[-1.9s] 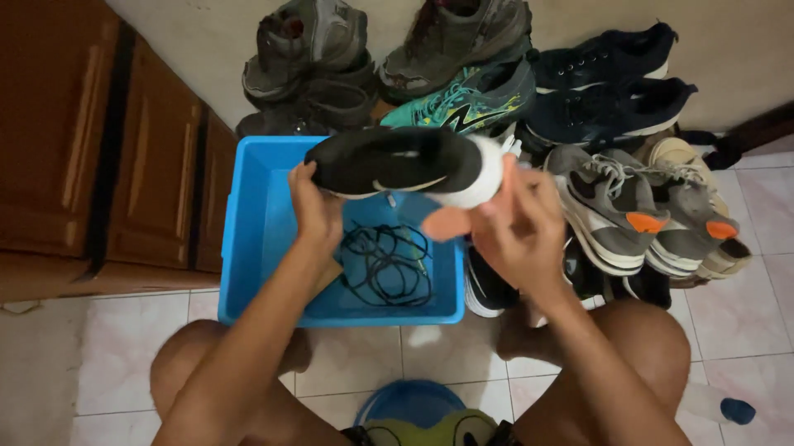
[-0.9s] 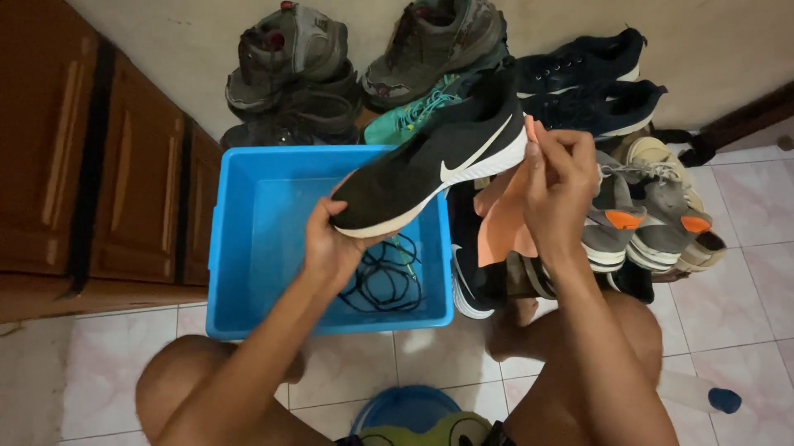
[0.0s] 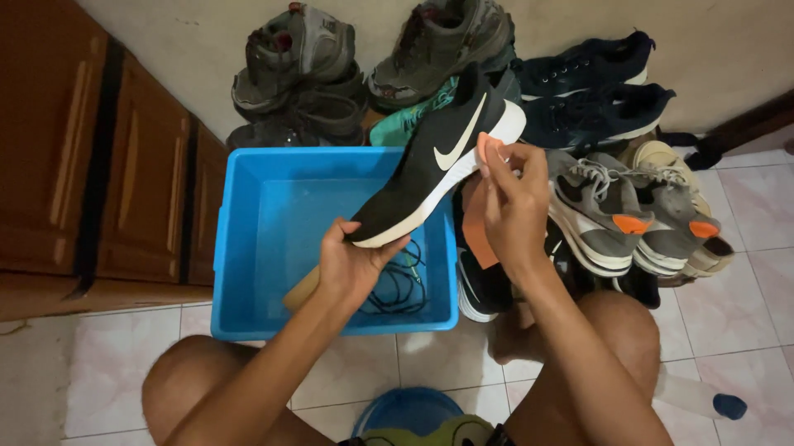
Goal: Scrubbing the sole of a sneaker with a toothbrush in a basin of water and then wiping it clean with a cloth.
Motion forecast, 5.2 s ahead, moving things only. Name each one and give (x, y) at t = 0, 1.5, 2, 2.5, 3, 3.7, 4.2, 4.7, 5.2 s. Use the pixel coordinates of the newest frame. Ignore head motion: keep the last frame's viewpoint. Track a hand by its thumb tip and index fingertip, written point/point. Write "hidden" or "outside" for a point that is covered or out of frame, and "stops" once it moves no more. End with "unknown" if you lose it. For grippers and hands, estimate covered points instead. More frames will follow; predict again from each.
black Nike sneaker with white midsole: (437, 161) (432, 158) (425, 159) (406, 156) (399, 152) (432, 149) (423, 168) (382, 190) (416, 234)
orange cloth: (479, 213) (445, 202) (469, 222) (482, 240) (470, 238) (469, 203) (454, 217) (440, 221) (484, 195)
left hand: (357, 221)/(372, 217) (356, 220)/(374, 211) (359, 219)/(373, 201) (368, 216)/(354, 187) (375, 215)/(347, 190) (359, 218)/(376, 201) (395, 250)/(389, 203) (381, 181)/(378, 202) (418, 228)/(422, 226)
right hand: (487, 165)/(482, 139) (442, 192)/(442, 186) (428, 210)/(422, 196) (402, 238)/(395, 226) (393, 245)/(390, 249) (495, 182)/(480, 168) (447, 217)/(436, 209) (447, 199)/(454, 186) (508, 177)/(511, 165)

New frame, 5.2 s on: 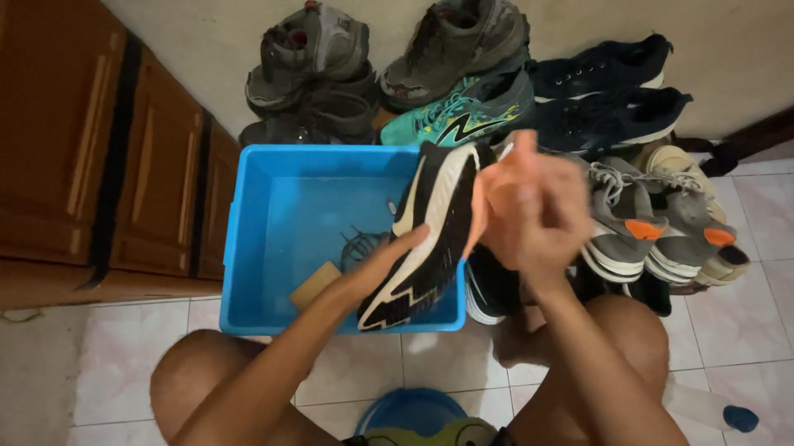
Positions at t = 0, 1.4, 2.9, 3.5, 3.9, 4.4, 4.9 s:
black Nike sneaker with white midsole: (424, 235) (418, 256) (411, 245) (419, 247) (421, 247) (396, 282) (393, 287)
orange cloth: (496, 198) (483, 205) (472, 191) (474, 178) (474, 174) (509, 257) (496, 254)
left hand: (427, 229)/(431, 227) (400, 238)/(429, 249) (391, 231)/(431, 243) (418, 254)/(410, 234) (369, 182)/(382, 161) (391, 173)/(426, 184) (374, 166)/(405, 225)
right hand: (522, 180)/(525, 168) (498, 175)/(467, 162) (487, 184)/(463, 161) (445, 214)/(472, 150) (441, 214)/(477, 144) (426, 206)/(419, 170) (394, 239)/(381, 216)

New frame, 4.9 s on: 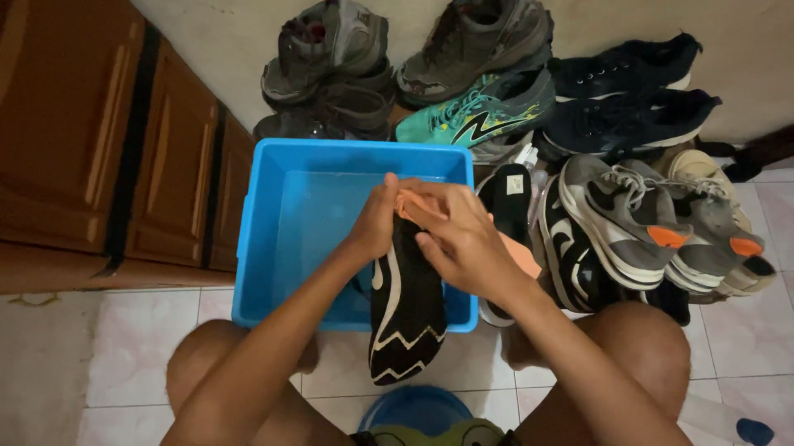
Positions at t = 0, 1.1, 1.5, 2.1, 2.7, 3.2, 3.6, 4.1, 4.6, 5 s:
orange cloth: (515, 254) (510, 256) (512, 256) (512, 256) (509, 254) (502, 249) (515, 256) (461, 250) (519, 258) (483, 231)
left hand: (394, 159)/(421, 219) (400, 163)/(437, 212) (404, 161)/(447, 192) (402, 161)/(438, 178) (397, 162)/(414, 173) (391, 160)/(418, 172) (399, 161)/(427, 173) (394, 166)/(421, 175) (389, 166)/(414, 175) (392, 169)/(414, 177)
right hand: (410, 233)/(398, 210) (418, 213)/(404, 195) (424, 216)/(408, 213) (424, 219)/(405, 217) (422, 226)/(401, 225) (423, 235)/(403, 236) (431, 225)/(414, 224) (457, 216)/(425, 190) (449, 233)/(423, 227) (456, 254)/(426, 260)

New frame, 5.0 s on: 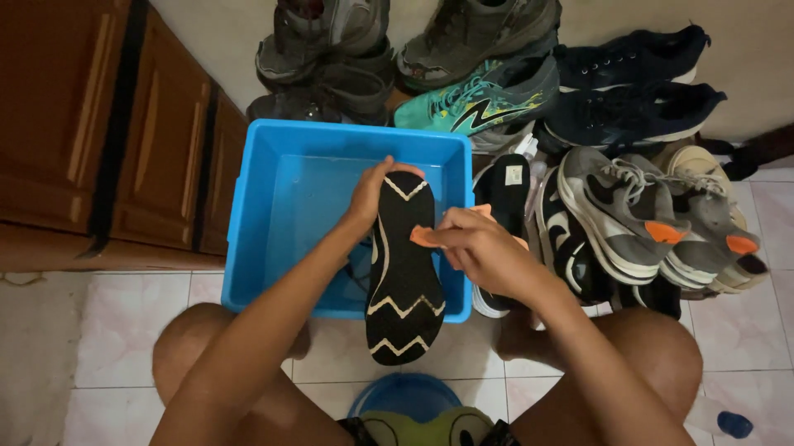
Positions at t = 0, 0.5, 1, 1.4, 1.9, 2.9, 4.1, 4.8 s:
orange cloth: (481, 221) (469, 248) (509, 242) (501, 235) (511, 227) (508, 233) (490, 194) (494, 188)
left hand: (390, 157)/(411, 166) (389, 152)/(412, 162) (382, 156)/(403, 163) (388, 154)/(410, 162) (393, 152)/(420, 163) (385, 152)/(410, 160) (398, 154)/(421, 163) (404, 157)/(432, 169)
right hand: (454, 244)/(424, 249) (456, 193)/(437, 159) (435, 241)/(423, 237) (519, 212)/(509, 207) (526, 262)/(532, 264) (548, 236)/(546, 248) (422, 201)/(405, 187) (412, 194)/(404, 178)

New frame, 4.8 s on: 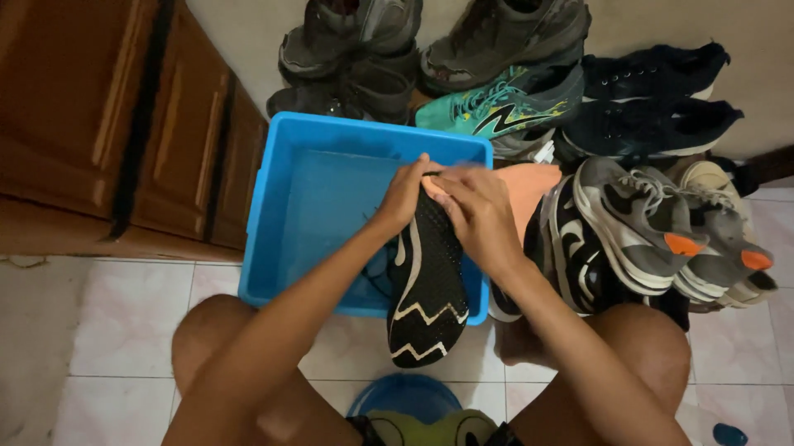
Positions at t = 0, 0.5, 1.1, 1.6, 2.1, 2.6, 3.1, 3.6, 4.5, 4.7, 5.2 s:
orange cloth: (519, 193) (510, 192) (508, 220) (485, 237) (517, 220) (519, 226) (488, 233) (514, 231) (523, 233) (520, 240) (481, 243)
left hand: (425, 157)/(451, 171) (419, 164)/(450, 177) (419, 163)/(435, 173) (418, 157)/(441, 166) (406, 158)/(429, 167) (408, 158)/(428, 168) (418, 155)/(445, 165) (400, 158)/(420, 164) (404, 158)/(421, 168) (402, 158)/(419, 168) (408, 158)/(431, 165)
right hand: (435, 194)/(428, 177) (436, 217)/(421, 216) (434, 272)/(425, 277) (470, 201)/(466, 179) (457, 229)/(438, 226) (468, 240)/(446, 239) (463, 206)/(447, 192) (446, 257)/(433, 266) (448, 266)/(437, 271) (452, 294)/(447, 306) (455, 202)/(449, 187)

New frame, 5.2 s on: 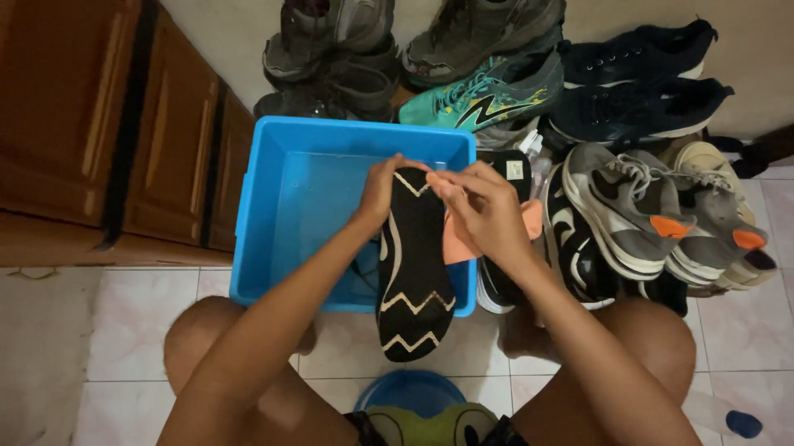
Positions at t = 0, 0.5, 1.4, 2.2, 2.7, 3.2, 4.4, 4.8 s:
black Nike sneaker with white midsole: (416, 264) (414, 264) (416, 266) (408, 254) (405, 250) (368, 210) (388, 278) (391, 281)
orange cloth: (469, 233) (502, 215) (496, 233) (459, 234) (498, 238) (501, 223) (468, 237) (454, 208)
left hand: (398, 153)/(422, 159) (395, 160)/(421, 167) (398, 159)/(418, 164) (384, 144)/(408, 152) (381, 142)/(405, 149) (285, 109)/(321, 103) (399, 176)/(402, 172) (394, 198)/(399, 183)
right hand: (441, 194)/(433, 179) (411, 216)/(399, 219) (410, 265)/(392, 267) (443, 228)/(434, 210) (439, 284)/(434, 290) (528, 191)/(516, 174) (426, 187)/(425, 177) (458, 183)/(450, 178)

